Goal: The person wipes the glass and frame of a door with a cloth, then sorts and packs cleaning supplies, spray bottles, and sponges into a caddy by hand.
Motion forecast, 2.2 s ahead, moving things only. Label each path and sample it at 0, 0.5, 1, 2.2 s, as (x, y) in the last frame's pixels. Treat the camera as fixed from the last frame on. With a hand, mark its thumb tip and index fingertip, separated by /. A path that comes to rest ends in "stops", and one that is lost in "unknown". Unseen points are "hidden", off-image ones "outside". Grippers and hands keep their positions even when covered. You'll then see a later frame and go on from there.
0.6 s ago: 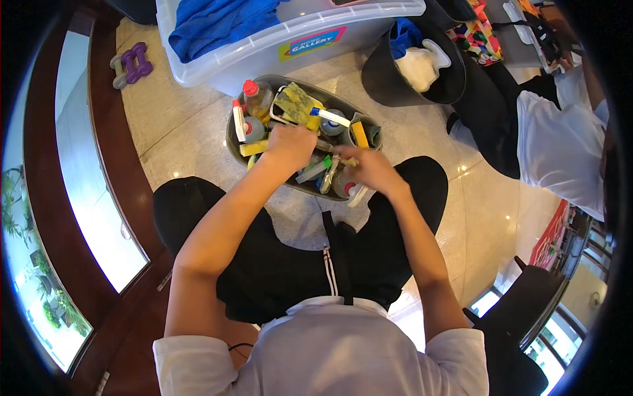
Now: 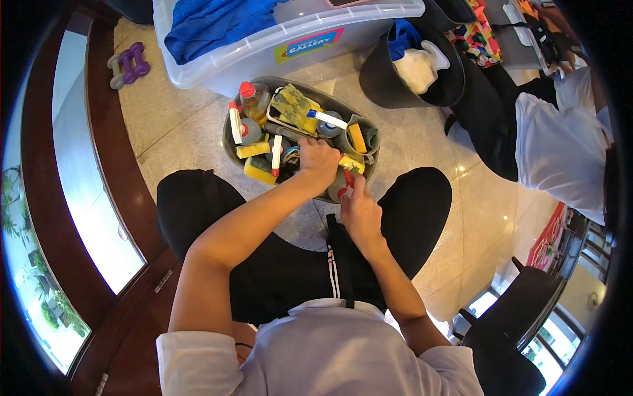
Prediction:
blue microfiber cloth: (216, 25) (216, 25) (216, 25) (229, 50)
left hand: (327, 166)/(325, 160) (329, 171)/(327, 163) (270, 112)/(259, 107) (194, 33)/(210, 36)
right hand: (343, 197)/(355, 180) (365, 182)/(359, 176) (354, 145)/(356, 139) (215, 81)/(238, 85)

